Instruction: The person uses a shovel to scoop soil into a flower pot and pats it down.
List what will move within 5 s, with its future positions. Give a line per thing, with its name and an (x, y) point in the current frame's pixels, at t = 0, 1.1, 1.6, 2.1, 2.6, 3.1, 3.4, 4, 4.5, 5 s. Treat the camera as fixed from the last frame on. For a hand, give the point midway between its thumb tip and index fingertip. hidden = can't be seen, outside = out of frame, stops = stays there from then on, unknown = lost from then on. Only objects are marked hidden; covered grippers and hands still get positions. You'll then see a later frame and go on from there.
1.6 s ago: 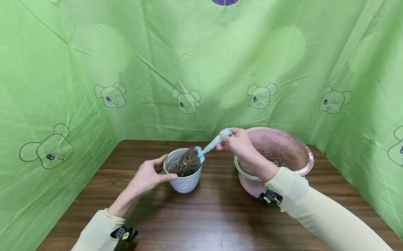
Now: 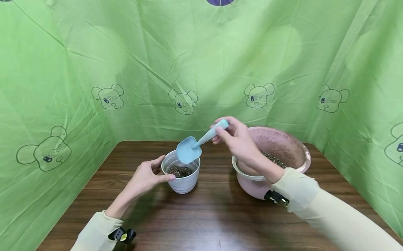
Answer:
light blue toy shovel: (200, 142) (281, 132) (283, 136) (271, 138) (276, 145) (280, 149) (277, 150) (276, 151) (272, 152) (269, 151)
left hand: (167, 166) (216, 152) (237, 156) (246, 155) stops
right hand: (214, 126) (302, 117) (299, 122) (283, 127) (289, 130) (288, 132) (284, 134) stops

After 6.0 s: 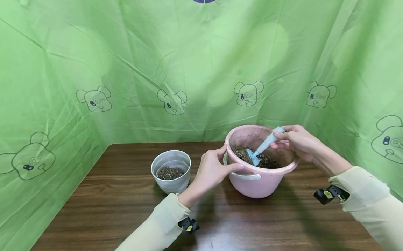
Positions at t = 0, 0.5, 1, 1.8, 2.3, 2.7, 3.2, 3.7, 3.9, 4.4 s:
light blue toy shovel: (259, 151) (259, 151) (259, 151) (267, 146) (271, 140) (274, 136) (273, 134) (272, 133) (272, 131) (257, 129)
left hand: (238, 154) (236, 154) (237, 153) (236, 153) (235, 152) (227, 149) (220, 149) (219, 149) (217, 149) (206, 148)
right hand: (272, 135) (272, 136) (274, 137) (287, 133) (293, 128) (297, 124) (298, 122) (298, 121) (297, 120) (281, 117)

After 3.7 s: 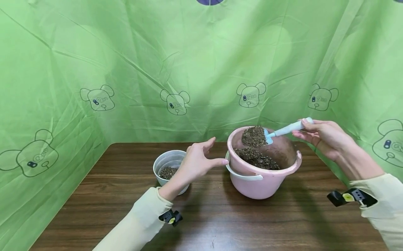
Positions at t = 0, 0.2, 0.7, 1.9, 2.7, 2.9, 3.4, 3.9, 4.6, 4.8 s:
light blue toy shovel: (275, 134) (274, 132) (259, 130) (213, 136) (199, 147) (197, 149) (194, 152) (191, 152) (186, 150) (186, 149)
left hand: (221, 149) (219, 149) (208, 147) (161, 156) (158, 166) stops
right hand: (300, 123) (299, 122) (283, 118) (232, 122) (215, 131) (212, 134) (207, 137) (202, 135) (190, 139) (190, 139)

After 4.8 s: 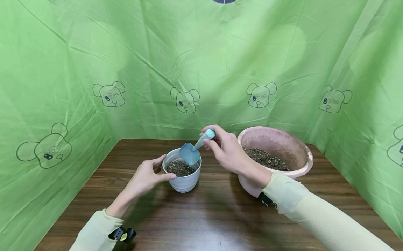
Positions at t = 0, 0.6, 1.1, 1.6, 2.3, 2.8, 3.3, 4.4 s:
light blue toy shovel: (197, 147) (207, 140) (259, 126) (288, 134) (293, 144) (287, 153) (281, 154) (273, 153)
left hand: (168, 166) (167, 164) (180, 153) (223, 151) (244, 152) stops
right hand: (201, 137) (224, 124) (284, 110) (308, 119) (303, 128) (291, 133) (286, 134) (286, 134)

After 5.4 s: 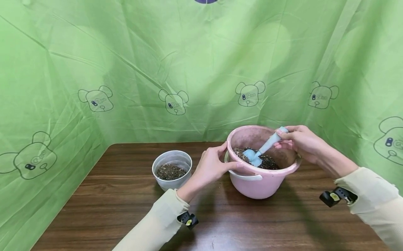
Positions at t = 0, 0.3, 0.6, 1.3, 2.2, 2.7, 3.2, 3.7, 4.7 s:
light blue toy shovel: (260, 152) (260, 152) (260, 151) (264, 147) (271, 141) (271, 136) (265, 132) (249, 130) (215, 135)
left hand: (236, 151) (236, 151) (236, 151) (236, 151) (233, 151) (227, 149) (219, 147) (203, 146) (169, 152)
right hand: (275, 135) (275, 136) (276, 136) (281, 134) (294, 128) (295, 123) (290, 120) (272, 117) (235, 121)

